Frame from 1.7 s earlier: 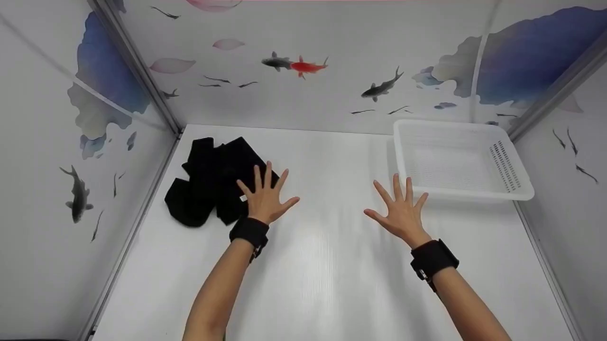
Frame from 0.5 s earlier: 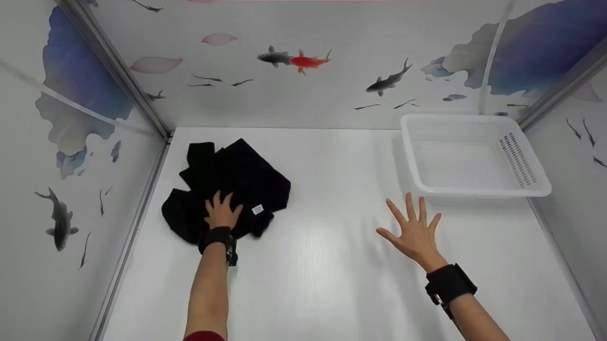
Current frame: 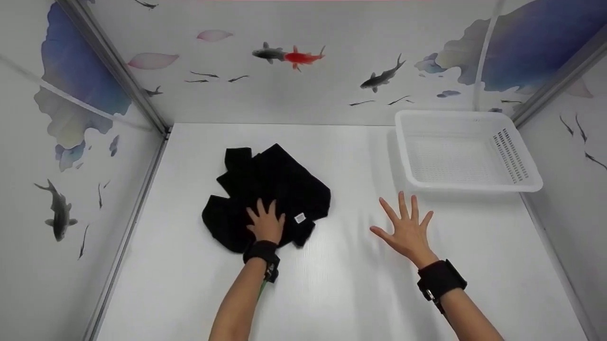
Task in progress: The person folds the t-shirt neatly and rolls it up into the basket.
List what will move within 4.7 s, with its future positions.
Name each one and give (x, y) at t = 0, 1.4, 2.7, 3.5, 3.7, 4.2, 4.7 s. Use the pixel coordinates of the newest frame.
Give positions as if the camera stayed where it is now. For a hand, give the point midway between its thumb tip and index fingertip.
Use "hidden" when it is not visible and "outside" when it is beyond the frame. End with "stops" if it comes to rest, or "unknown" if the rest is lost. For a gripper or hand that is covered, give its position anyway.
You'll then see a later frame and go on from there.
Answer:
black t-shirt: (266, 196) (328, 217) (305, 214) (297, 198) (300, 199) (299, 202) (303, 198)
left hand: (284, 207) (286, 180) (197, 196) unknown
right hand: (380, 216) (393, 219) (400, 202) (390, 142) (382, 156) (374, 187) (407, 220)

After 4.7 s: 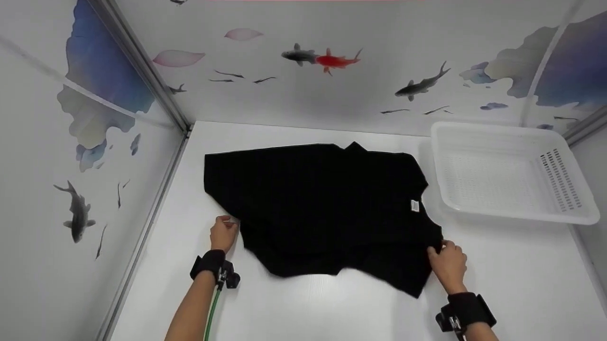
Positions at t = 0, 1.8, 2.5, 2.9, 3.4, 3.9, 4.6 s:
black t-shirt: (324, 210) (311, 229) (312, 221) (319, 210) (319, 201) (313, 205) (313, 207)
right hand: (438, 244) (433, 269) (379, 240) (384, 231) (382, 222) (383, 238) (435, 288)

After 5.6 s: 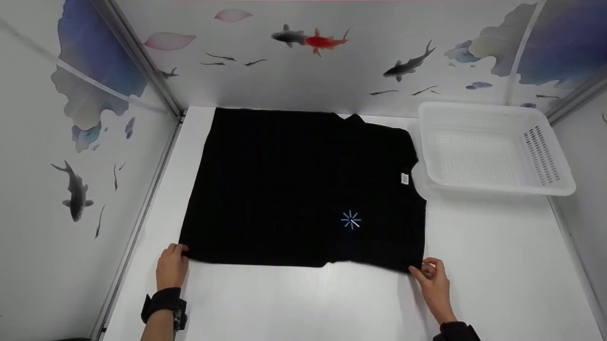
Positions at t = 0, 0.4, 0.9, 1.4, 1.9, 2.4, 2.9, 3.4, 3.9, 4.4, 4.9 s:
black t-shirt: (305, 188) (306, 189) (305, 189) (307, 188) (307, 173) (311, 170) stops
left hand: (192, 253) (187, 251) (188, 244) (185, 231) (194, 188) (204, 179) (224, 186) (307, 206) (345, 222) (350, 220) (348, 192)
right hand: (418, 264) (415, 266) (418, 256) (426, 248) (429, 211) (426, 200) (420, 204) (412, 231) (404, 238) (413, 231) (411, 193)

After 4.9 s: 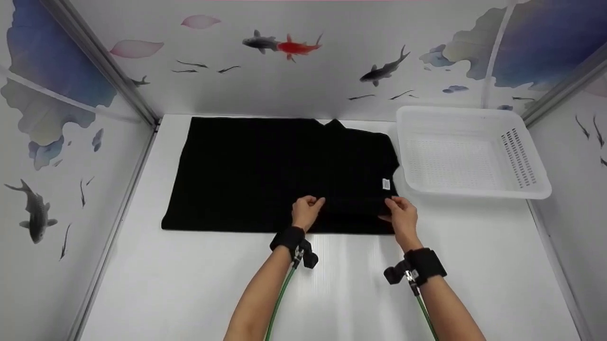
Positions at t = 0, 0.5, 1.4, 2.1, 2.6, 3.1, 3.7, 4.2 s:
black t-shirt: (287, 176) (287, 176) (285, 176) (289, 177) (291, 190) (293, 209) (294, 210) hidden
left hand: (326, 201) (324, 182) (290, 189) (194, 223) (190, 237) (183, 254) (194, 195) unknown
right hand: (390, 200) (383, 182) (387, 194) (399, 220) (404, 240) (410, 263) (381, 190) unknown

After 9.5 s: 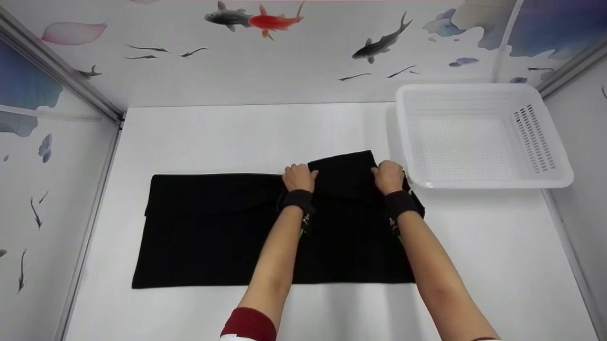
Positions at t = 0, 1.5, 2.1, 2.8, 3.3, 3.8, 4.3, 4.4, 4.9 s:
black t-shirt: (283, 225) (278, 230) (278, 230) (263, 218) (269, 208) (274, 217) (276, 225) (283, 226) (325, 230)
left hand: (316, 174) (308, 233) (288, 227) (236, 224) (244, 233) (236, 231) (245, 252) (256, 256) (296, 252)
right hand: (379, 173) (378, 255) (369, 254) (322, 227) (333, 194) (308, 215) (311, 220) (319, 219) (358, 226)

